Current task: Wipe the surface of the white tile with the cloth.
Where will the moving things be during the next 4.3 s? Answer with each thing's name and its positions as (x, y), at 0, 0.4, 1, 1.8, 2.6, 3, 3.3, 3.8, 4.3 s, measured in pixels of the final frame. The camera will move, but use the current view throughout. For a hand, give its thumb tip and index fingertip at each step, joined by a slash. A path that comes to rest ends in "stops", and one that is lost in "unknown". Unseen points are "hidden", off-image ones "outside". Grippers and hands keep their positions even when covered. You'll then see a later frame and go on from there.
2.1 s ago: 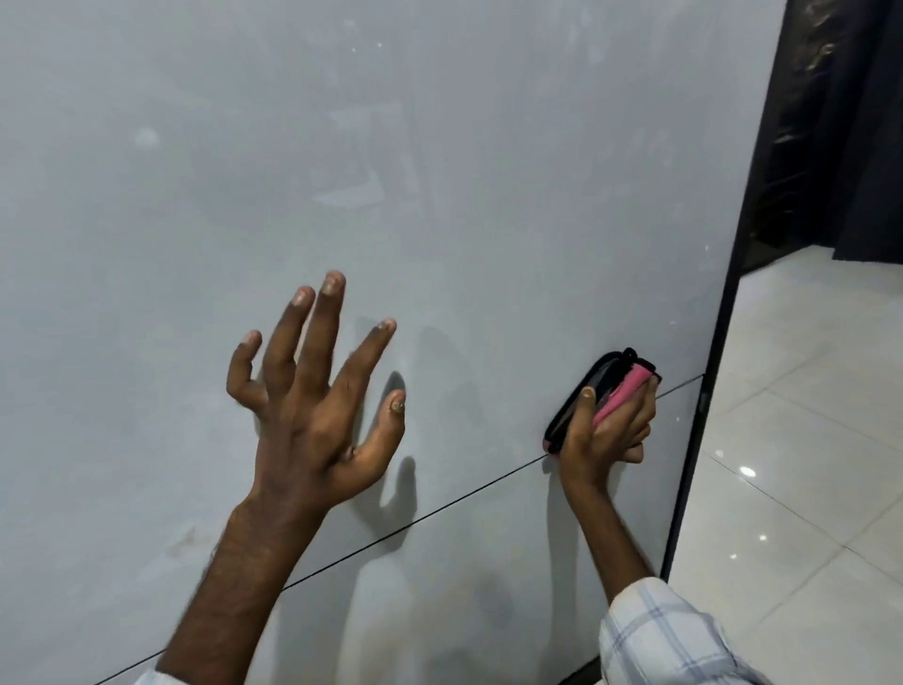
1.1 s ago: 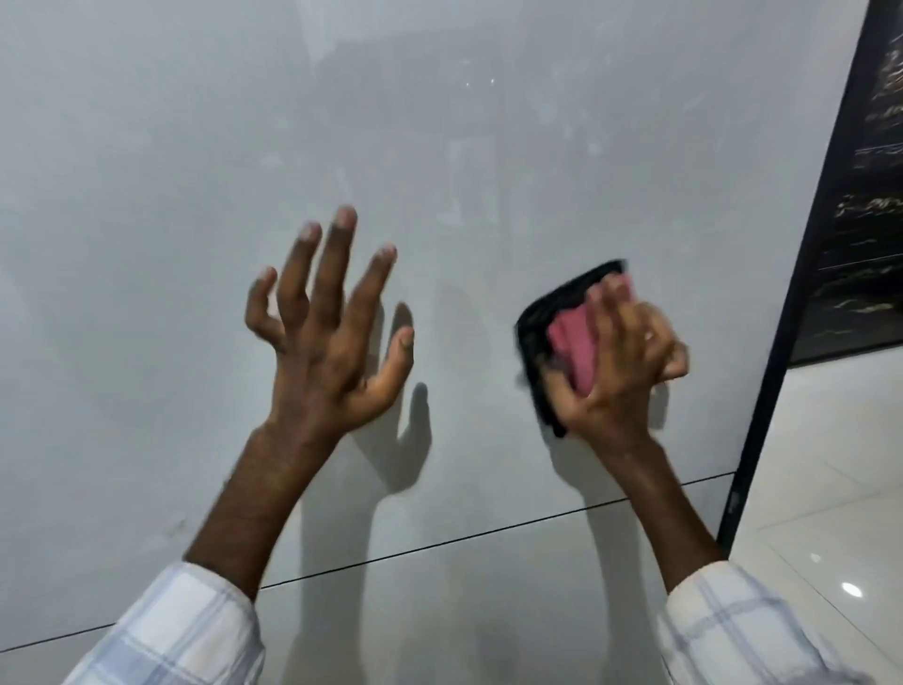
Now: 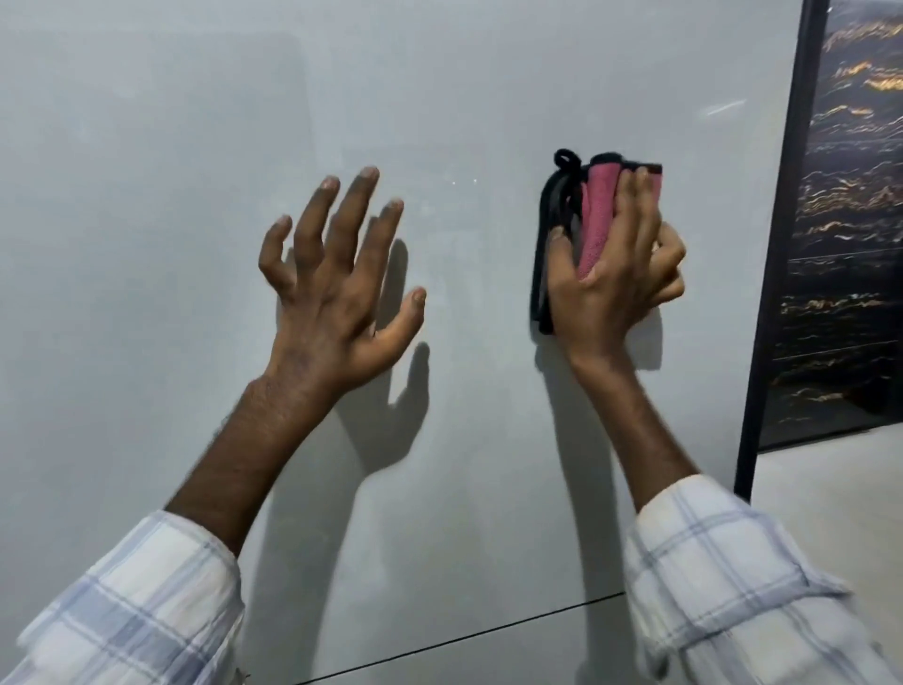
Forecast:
pink cloth with black trim: (593, 232) (583, 176) (501, 151) outside outside outside outside outside outside
left hand: (405, 272)/(376, 193) (400, 244)/(366, 147) (391, 150)/(355, 33) (398, 22)/outside (398, 35)/outside (404, 35)/outside (404, 45)/outside (521, 55)/outside (516, 68)/outside
right hand: (539, 247)/(600, 185) (549, 197)/(599, 116) (489, 186)/(498, 89) (492, 1)/outside outside outside outside outside outside

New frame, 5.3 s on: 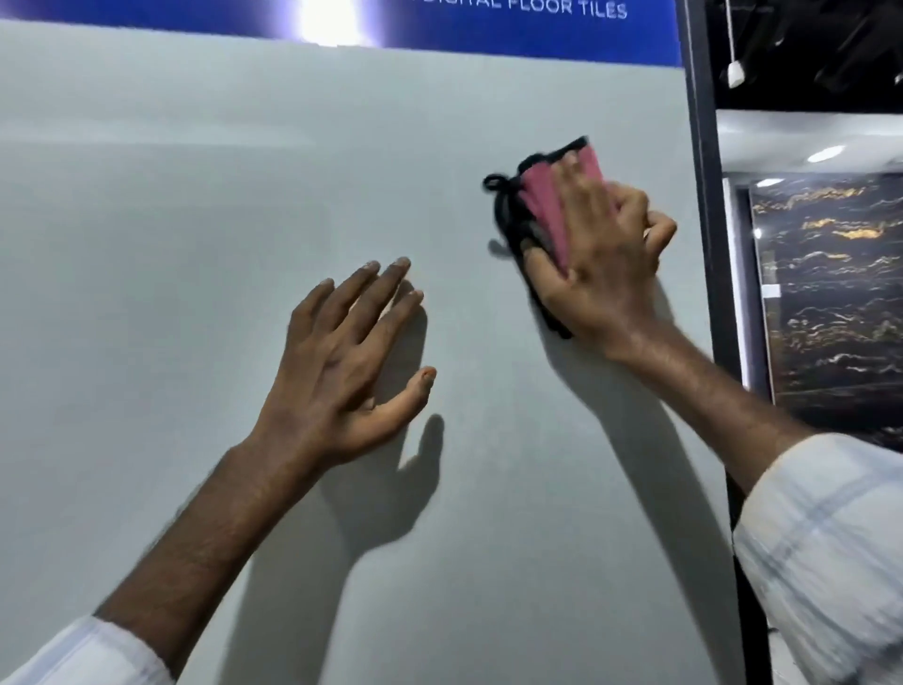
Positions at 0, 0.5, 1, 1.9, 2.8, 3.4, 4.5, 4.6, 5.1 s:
pink cloth with black trim: (552, 225) (498, 360) (516, 513) (522, 667) outside outside outside (665, 662) (650, 559)
left hand: (418, 365)/(401, 290) (420, 404)/(397, 321) (406, 475)/(390, 395) (417, 582)/(403, 498) outside/(416, 611) outside/(474, 621) (544, 545)/(530, 468) (542, 545)/(531, 468) (544, 547)/(537, 473)
right hand: (532, 248)/(560, 165) (504, 401)/(498, 327) (527, 544)/(500, 479) (543, 673)/(524, 595) outside outside outside (620, 665)/(681, 606) (655, 588)/(689, 508)

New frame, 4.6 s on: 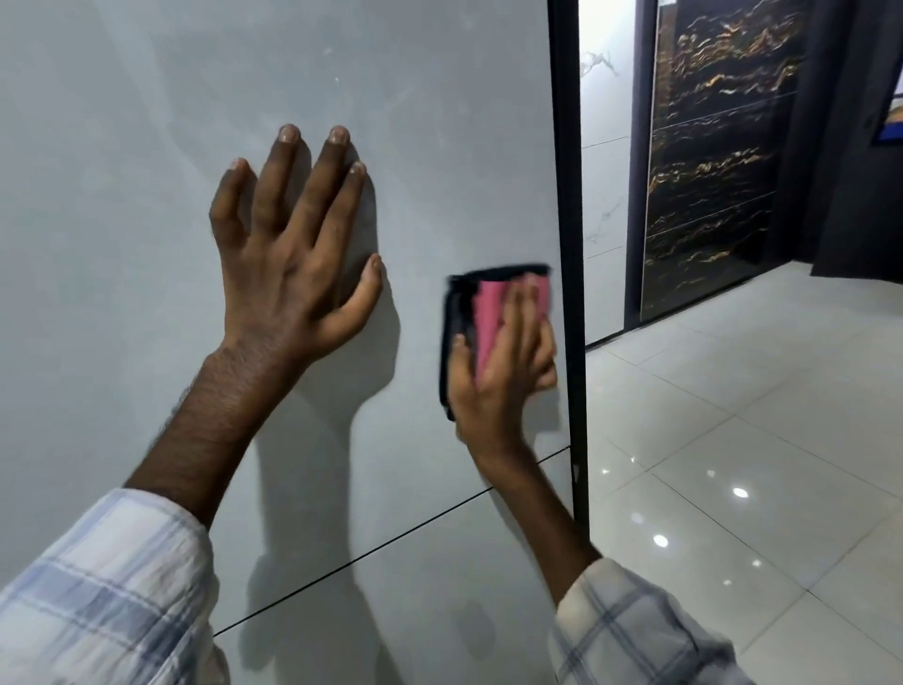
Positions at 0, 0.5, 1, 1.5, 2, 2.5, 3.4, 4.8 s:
pink cloth with black trim: (494, 328) (481, 247) (559, 117) outside outside outside outside (582, 491)
left hand: (363, 248)/(332, 162) (364, 248)/(341, 168) (283, 6)/outside (296, 22)/outside outside outside outside (418, 565)/(398, 501)
right hand: (458, 340)/(509, 282) (487, 273)/(515, 187) (519, 129)/(590, 56) (433, 55)/outside outside outside outside (573, 506)/(575, 448)

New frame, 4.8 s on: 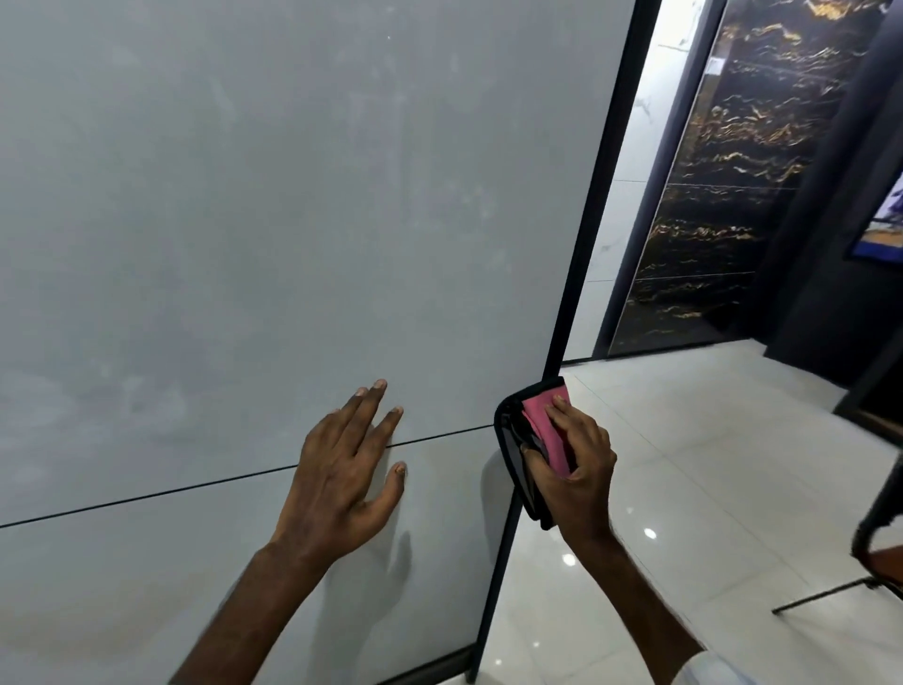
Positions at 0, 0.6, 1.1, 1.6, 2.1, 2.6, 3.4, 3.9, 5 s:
pink cloth with black trim: (540, 439) (492, 455) (470, 456) (463, 464) (469, 457) (499, 435) (506, 468) (510, 496) (469, 539)
left hand: (398, 458)/(393, 407) (411, 481)/(407, 437) (419, 489)/(412, 453) (418, 493)/(412, 460) (417, 493)/(411, 460) (417, 494)/(411, 461) (407, 524)/(404, 494) (399, 559)/(396, 532) (397, 582)/(395, 559)
right hand: (531, 448)/(543, 406) (484, 467)/(501, 429) (456, 477)/(479, 443) (448, 482)/(471, 452) (472, 466)/(481, 439) (490, 444)/(516, 414) (496, 475)/(519, 450) (500, 506)/(522, 484) (466, 547)/(482, 528)

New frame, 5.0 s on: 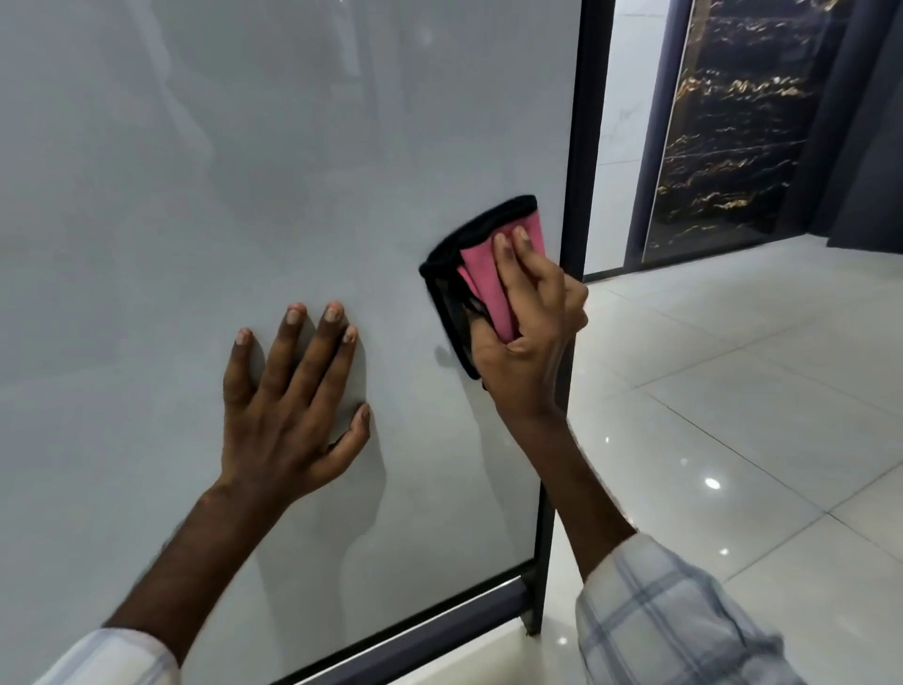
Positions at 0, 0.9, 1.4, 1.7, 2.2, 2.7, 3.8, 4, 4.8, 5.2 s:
pink cloth with black trim: (488, 278) (477, 389) (507, 560) (480, 535) (475, 546) hidden (443, 519) (447, 552) (438, 516) (459, 428)
left hand: (354, 391)/(333, 320) (350, 391)/(322, 324) (357, 458)/(330, 401) (355, 481)/(330, 426) (356, 483)/(330, 432) (361, 483)/(332, 430) (361, 489)/(350, 441) (358, 493)/(356, 447) (291, 444)/(267, 375) (304, 451)/(278, 387)
right hand: (484, 304)/(512, 241) (447, 423)/(505, 384) (509, 546)/(530, 570) (468, 505)/(512, 522) (459, 531)/(504, 549) unknown

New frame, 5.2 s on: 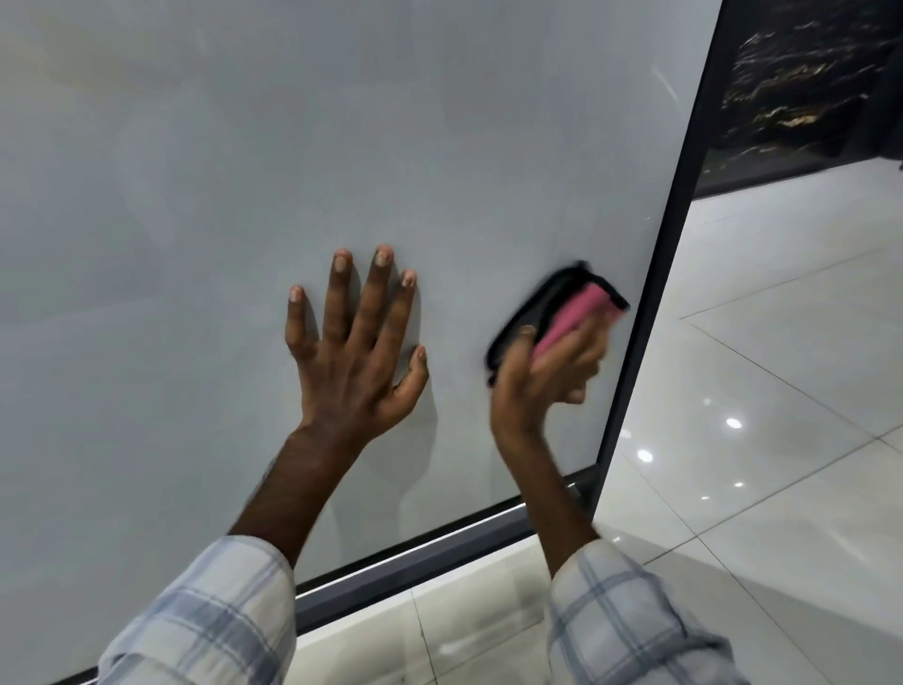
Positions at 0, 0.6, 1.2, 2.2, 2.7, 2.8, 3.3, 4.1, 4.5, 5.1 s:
pink cloth with black trim: (557, 322) (612, 205) (588, 71) outside outside outside outside outside outside (458, 17)
left hand: (412, 338)/(394, 267) (409, 221)/(380, 118) (415, 217)/(393, 102) (348, 43)/outside (348, 42)/outside (340, 41)/outside (216, 10)/outside (217, 43)/outside (206, 82)/outside (227, 179)/(182, 41)
right hand: (518, 326)/(584, 306) (564, 225)/(636, 172) (573, 109)/outside outside outside outside outside outside outside (369, 75)/outside

